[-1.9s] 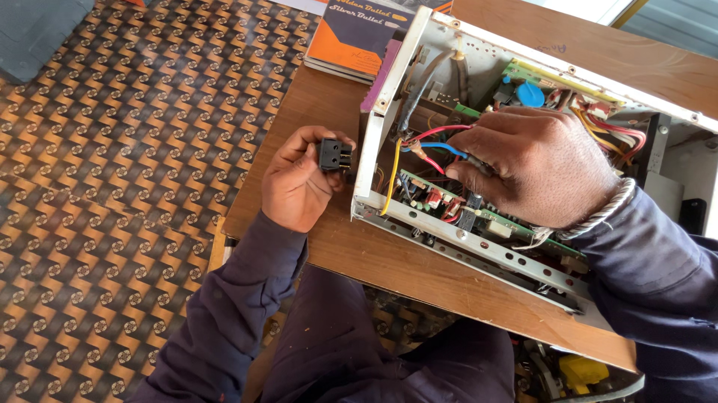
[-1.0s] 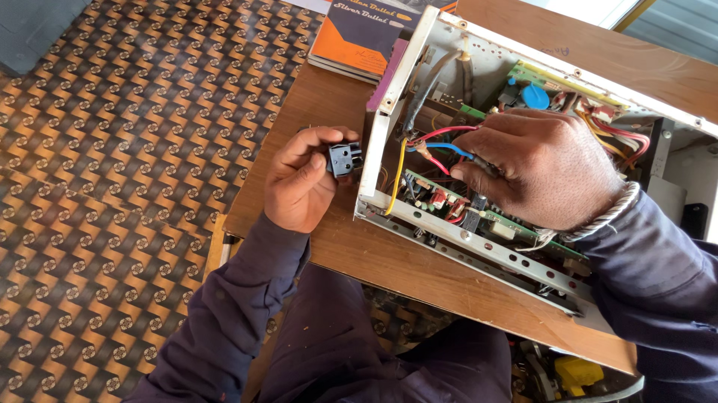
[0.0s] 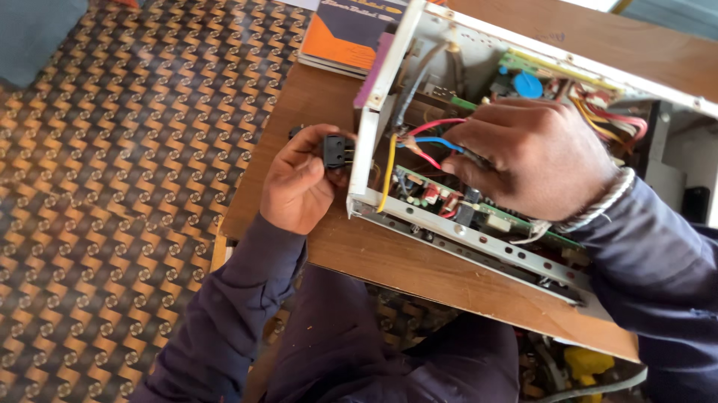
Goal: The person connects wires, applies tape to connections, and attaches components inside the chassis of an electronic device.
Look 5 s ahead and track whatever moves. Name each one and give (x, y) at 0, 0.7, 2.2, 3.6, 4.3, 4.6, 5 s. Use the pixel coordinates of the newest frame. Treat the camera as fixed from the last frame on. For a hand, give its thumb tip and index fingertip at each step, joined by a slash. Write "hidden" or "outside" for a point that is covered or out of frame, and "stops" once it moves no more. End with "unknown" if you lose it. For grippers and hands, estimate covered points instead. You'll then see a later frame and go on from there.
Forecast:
black switch with metal pins: (334, 151) (340, 145) (351, 151) (344, 149) (346, 153) stops
left hand: (316, 160)/(334, 130) (332, 151)/(340, 114) (348, 173)/(352, 134) (347, 172)/(346, 127) (347, 180)/(349, 136) (351, 174)/(353, 134) (351, 175)/(354, 133)
right hand: (450, 165)/(456, 140) (454, 174)/(463, 146) (477, 183)/(451, 155) (429, 321)/(411, 312) (383, 332)/(365, 324) (466, 253)/(444, 211) (469, 154)/(424, 153)

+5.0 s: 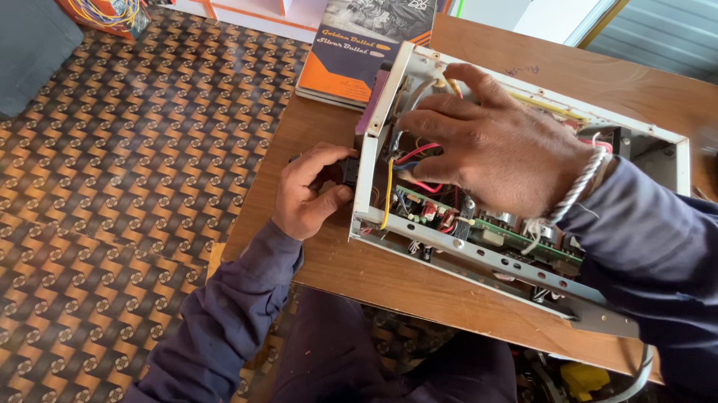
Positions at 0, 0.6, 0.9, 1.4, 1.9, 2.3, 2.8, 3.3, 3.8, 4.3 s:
bunch of red and blue wires: (420, 153) (412, 145) (413, 145) (408, 149) (412, 147) (407, 149) (426, 143) (404, 159) (404, 153) (394, 150)
left hand: (351, 192)/(353, 154) (346, 187)/(351, 152) (343, 186)/(349, 150) (336, 182)/(342, 148) (353, 185)/(348, 148) (357, 190)/(350, 146) (353, 190)/(348, 147) (354, 190)/(349, 148) (355, 188)/(349, 147) (346, 197)/(349, 150)
right hand: (459, 172)/(418, 172) (431, 155)/(411, 154) (432, 172)/(407, 161) (434, 171)/(409, 163) (430, 155)/(434, 158) (429, 158)/(431, 162) (445, 170)/(427, 166) (409, 158)/(416, 166) (421, 164)/(417, 160) (405, 169)/(413, 161)

